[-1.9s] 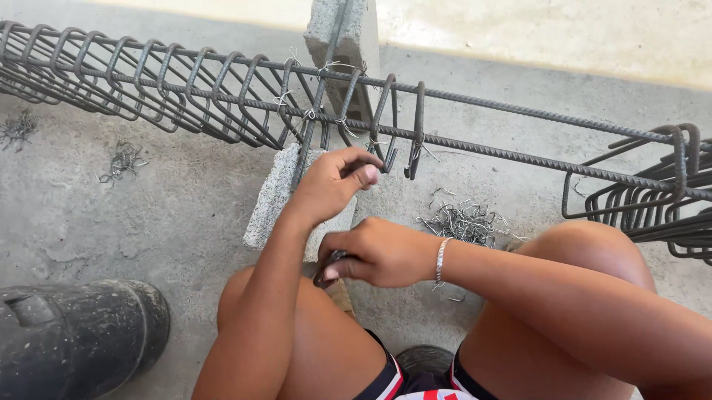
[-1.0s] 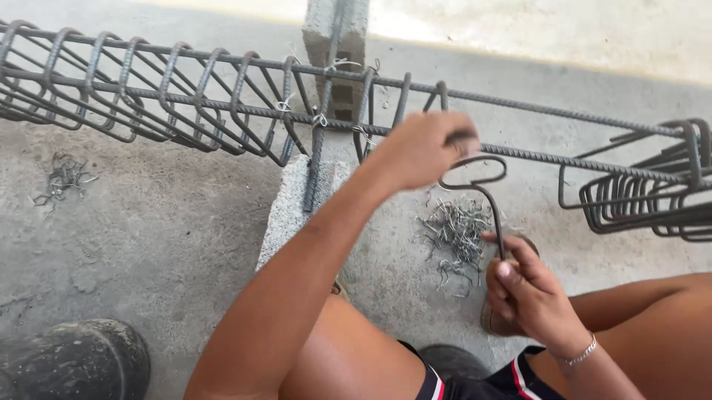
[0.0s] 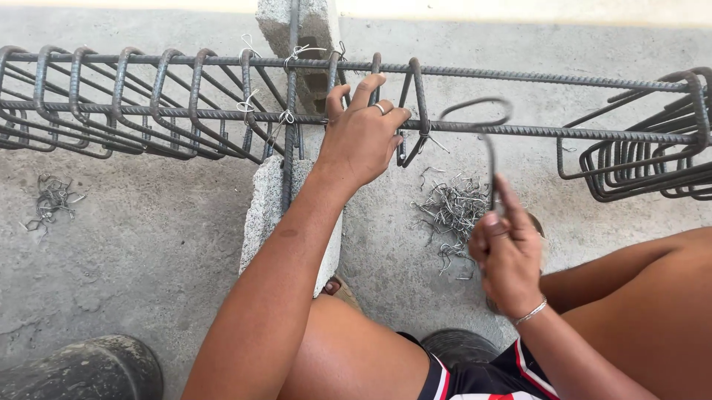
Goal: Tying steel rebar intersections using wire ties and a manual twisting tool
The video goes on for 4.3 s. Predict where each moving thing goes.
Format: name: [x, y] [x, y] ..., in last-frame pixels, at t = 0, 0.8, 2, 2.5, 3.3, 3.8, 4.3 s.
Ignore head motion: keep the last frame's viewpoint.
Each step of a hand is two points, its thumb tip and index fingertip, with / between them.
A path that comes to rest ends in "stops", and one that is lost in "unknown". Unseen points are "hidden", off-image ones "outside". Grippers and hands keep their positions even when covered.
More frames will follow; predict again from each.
steel hook twisting tool with loop handle: [491, 161] [537, 135] [473, 163] [508, 152] [486, 152] [537, 154] [512, 157]
rectangular rebar stirrup: [414, 111] [412, 107] [415, 106] [415, 104] [419, 112] [405, 125] [405, 125]
left hand: [402, 138]/[405, 114] [427, 159]/[403, 90] [415, 130]/[407, 75] [422, 136]/[407, 76] [427, 141]/[410, 73] [336, 114]/[339, 69] [347, 120]/[349, 83]
right hand: [486, 215]/[499, 174] [518, 188]/[540, 149] [477, 208]/[480, 167] [484, 205]/[497, 165] [483, 199]/[491, 159] [517, 200]/[514, 178] [501, 211]/[496, 184]

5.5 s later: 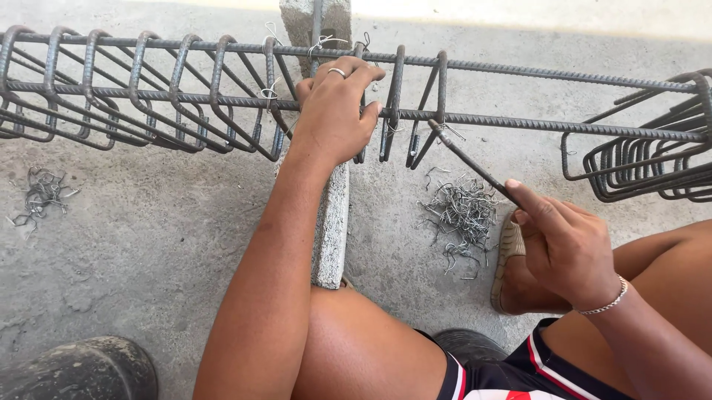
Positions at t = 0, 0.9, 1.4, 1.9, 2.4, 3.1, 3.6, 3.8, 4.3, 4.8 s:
steel hook twisting tool with loop handle: [484, 174] [485, 251] [523, 269] [551, 225] outside [709, 90] [703, 119] [697, 135] outside [671, 247]
rectangular rebar stirrup: [629, 133] [629, 133] [629, 133] [629, 133] [629, 133] [642, 128] [631, 126] [614, 136] [673, 116] [594, 183]
left hand: [372, 106]/[379, 75] [388, 82]/[400, 64] [464, 209]/[471, 186] [538, 281]/[532, 255] [444, 254]/[426, 244] [448, 220]/[452, 210] [559, 165]/[556, 159] [541, 169]/[543, 165] [601, 168]/[591, 171] [609, 157]/[612, 184]
right hand: [525, 216]/[510, 184] [555, 281]/[522, 244] [577, 275]/[537, 250] [584, 240]/[575, 214] outside [695, 113]/[656, 109] [682, 127]/[650, 125] [672, 127]/[647, 120] outside [668, 284]/[615, 301]

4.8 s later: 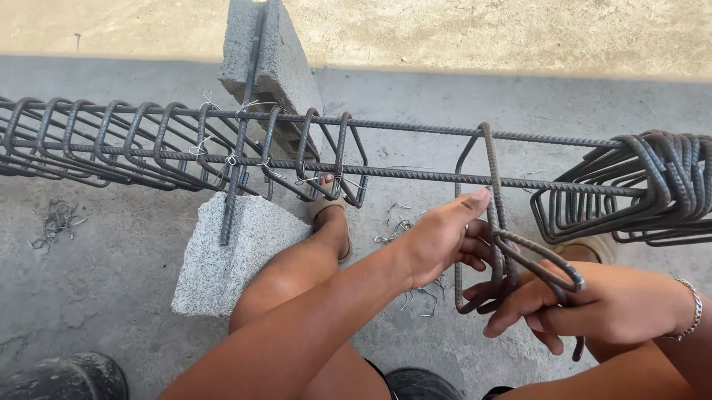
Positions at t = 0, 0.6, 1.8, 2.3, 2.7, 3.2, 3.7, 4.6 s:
steel hook twisting tool with loop handle: [556, 283] [590, 206] [532, 210] [540, 219] [539, 229] [548, 226] stops
rectangular rebar stirrup: [481, 217] [470, 205] [476, 165] stops
left hand: [483, 193]/[500, 218] [487, 251]/[472, 230] [423, 260]/[425, 249] [388, 250]/[386, 250] [382, 273]/[381, 270] [406, 244]/[391, 251] [412, 231]/[406, 244] [386, 255]/[386, 253]
right hand: [553, 321]/[502, 337] [560, 233]/[520, 219] [557, 209]/[548, 192] [560, 234]/[546, 212] [556, 247]/[541, 217] [571, 239]/[553, 209] [567, 241]/[545, 208] [574, 237]/[558, 211]

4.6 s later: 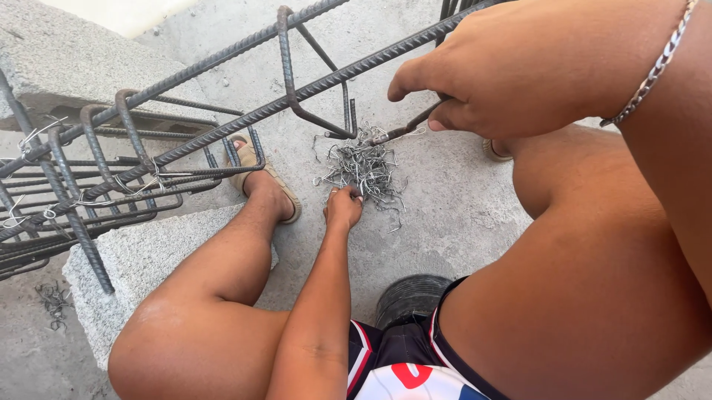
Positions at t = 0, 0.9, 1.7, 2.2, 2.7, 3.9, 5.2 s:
steel hook twisting tool with loop handle: [409, 126] [402, 132] [408, 121] [404, 122] [404, 120] [405, 119] outside
short wire tie: hidden [340, 189] [339, 187] [338, 181] [332, 177] [344, 205] [342, 180]
left hand: [358, 200]/[358, 197] [343, 190]/[349, 189] [341, 180]/[341, 180] [340, 182]/[345, 179] [330, 179]/[331, 177] [337, 190]/[345, 183] [330, 165]/[344, 177]
right hand: [438, 120]/[416, 92] [434, 123]/[406, 95] [442, 119]/[412, 88] [431, 114]/[410, 83] [431, 113]/[410, 80] [430, 113]/[410, 80] outside

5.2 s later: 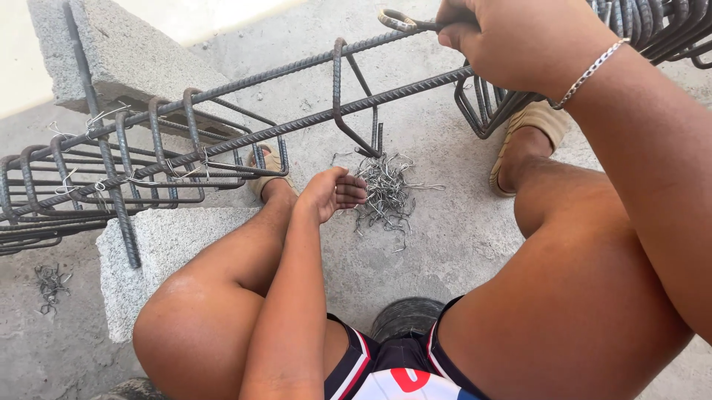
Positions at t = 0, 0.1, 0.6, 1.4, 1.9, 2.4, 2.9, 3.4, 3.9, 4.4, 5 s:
steel hook twisting tool with loop handle: [417, 24] [417, 24] [410, 44] [449, 109] [451, 156] [451, 156] [445, 193] [428, 231] [383, 45] [392, 70] [375, 78]
short wire tie: [358, 189] [364, 190] [361, 190] [363, 194] [362, 186] hidden hidden hidden [277, 103] [267, 117] hidden
left hand: [348, 173]/[360, 187] [356, 182]/[366, 184] [355, 177]/[363, 191] [361, 185]/[366, 198] [360, 190]/[363, 188] [403, 205]/[419, 196] [424, 242]/[426, 244] [454, 158]/[469, 169] [247, 50]/[266, 48] [261, 96]/[271, 90] [270, 105]/[282, 99]
right hand: [453, 33]/[453, 30] [453, 34]/[454, 30] [458, 49]/[452, 48] [456, 64]/[443, 71] [456, 63]/[448, 67] [447, 82]/[446, 71] [449, 102]/[443, 75] [430, 86]/[416, 73] [479, 71]/[439, 27] [413, 36]/[417, 58] [389, 55]/[400, 27]

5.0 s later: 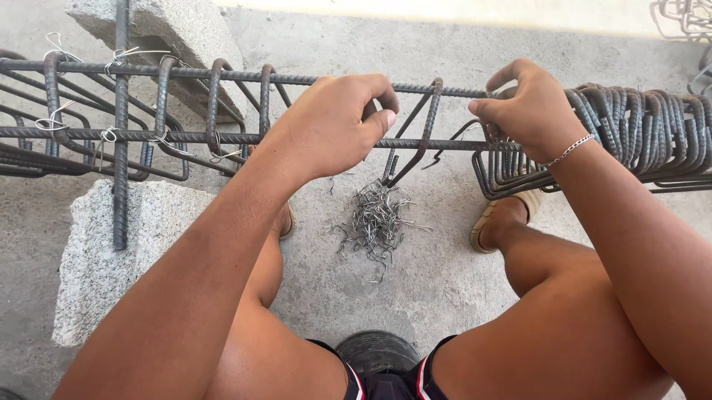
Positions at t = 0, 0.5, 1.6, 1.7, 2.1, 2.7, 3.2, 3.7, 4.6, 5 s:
rectangular rebar stirrup: [415, 133] [421, 134] [325, 140] [325, 140] [325, 140] [337, 136] [315, 131] stops
left hand: [384, 116]/[389, 113] [417, 125]/[425, 113] [276, 64]/[276, 32] [232, 58]/[232, 32] [215, 59]/[220, 46] [260, 126]/[267, 117] [278, 135]/[272, 134] [283, 140]/[276, 141] stops
right hand: [475, 108]/[489, 88] [485, 100]/[490, 82] [501, 116]/[507, 95] [502, 116]/[512, 93] [494, 101]/[504, 73] [344, 161]/[335, 49] [328, 171]/[317, 58] [323, 172]/[310, 56] [329, 173]/[315, 55] [329, 173]/[314, 55]

